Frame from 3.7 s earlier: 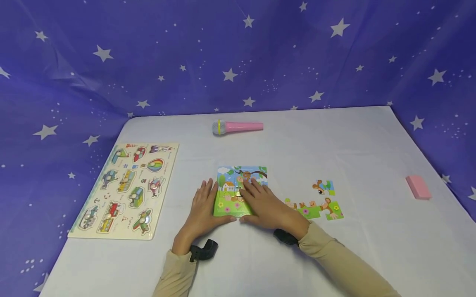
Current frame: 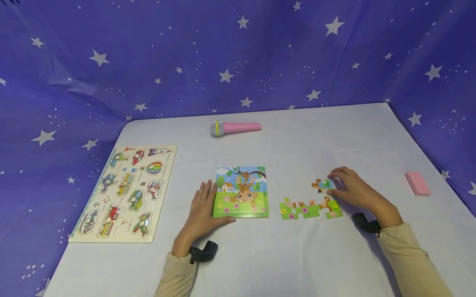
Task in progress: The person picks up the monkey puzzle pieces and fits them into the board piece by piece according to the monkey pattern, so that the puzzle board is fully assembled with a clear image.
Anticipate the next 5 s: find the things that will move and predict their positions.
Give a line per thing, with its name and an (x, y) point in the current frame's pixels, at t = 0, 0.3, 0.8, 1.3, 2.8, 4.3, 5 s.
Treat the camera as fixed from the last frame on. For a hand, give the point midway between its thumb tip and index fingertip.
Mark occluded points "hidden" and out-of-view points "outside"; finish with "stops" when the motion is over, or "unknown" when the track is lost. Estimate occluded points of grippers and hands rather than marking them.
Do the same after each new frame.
puzzle piece with monkey eye and tree: (324, 186) (323, 186) (324, 185) (322, 185) (290, 186) (250, 195) (250, 193)
right hand: (328, 186) (329, 187) (331, 186) (328, 183) (290, 185) (249, 203) (245, 211)

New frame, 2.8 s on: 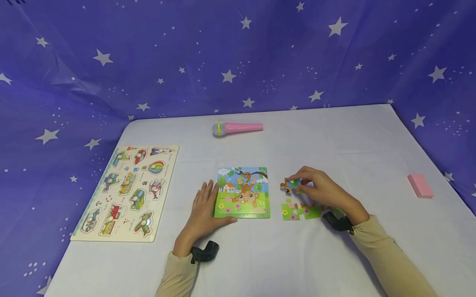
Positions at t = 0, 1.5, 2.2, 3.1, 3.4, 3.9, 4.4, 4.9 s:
puzzle piece with monkey eye and tree: (292, 186) (252, 195) (252, 194) (256, 193) stops
right hand: (292, 186) (250, 203) (246, 211) (260, 195) (260, 196) (260, 192) (250, 205) (249, 208)

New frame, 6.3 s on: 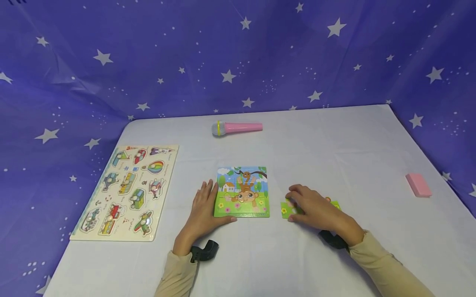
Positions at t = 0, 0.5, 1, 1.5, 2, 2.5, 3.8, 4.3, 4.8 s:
green corner puzzle piece with yellow and pink flowers: (289, 209) (288, 209) (289, 209) (288, 209) (286, 211) (286, 210) (241, 196) (227, 194) (225, 202)
right hand: (287, 210) (287, 210) (287, 213) (285, 212) (282, 214) (282, 215) (237, 192) (222, 188) (222, 196)

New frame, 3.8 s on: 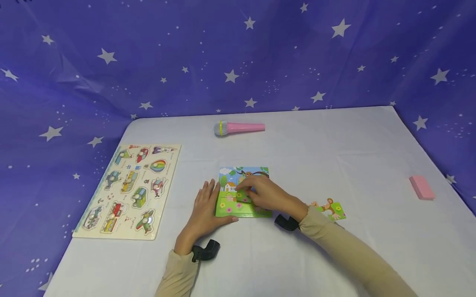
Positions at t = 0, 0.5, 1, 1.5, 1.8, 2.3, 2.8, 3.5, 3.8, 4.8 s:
green corner puzzle piece with yellow and pink flowers: (243, 196) (229, 193) (227, 202) stops
right hand: (239, 192) (224, 188) (224, 195) (223, 202) (225, 216) (225, 219) (225, 219) (267, 202) (301, 195) (316, 211)

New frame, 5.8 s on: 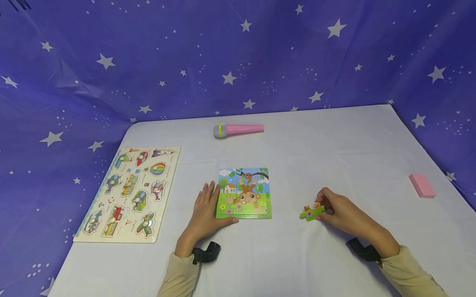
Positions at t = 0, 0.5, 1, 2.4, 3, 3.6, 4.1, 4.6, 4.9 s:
green edge puzzle piece with pink flower: (313, 212) (312, 212) (310, 213) (242, 201) (242, 206) stops
right hand: (318, 212) (310, 211) (306, 214) (239, 200) (240, 206) (240, 213) (241, 232) (246, 227) (275, 214)

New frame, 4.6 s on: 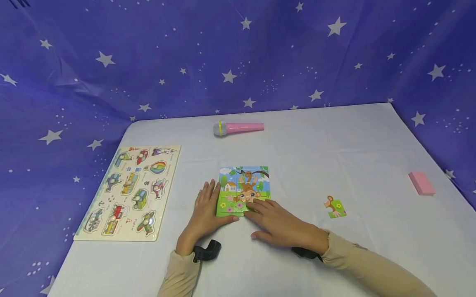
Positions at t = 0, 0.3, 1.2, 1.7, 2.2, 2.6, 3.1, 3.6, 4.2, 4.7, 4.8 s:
corner puzzle piece with monkey ear and yellow flower: (335, 207) (335, 207) (335, 207) (336, 207) (340, 209) (340, 210) (337, 210) (299, 205) (265, 203) stops
right hand: (247, 225) (276, 212) (338, 203) (338, 209) (340, 209) (334, 207) (328, 209) (293, 206) (260, 200) stops

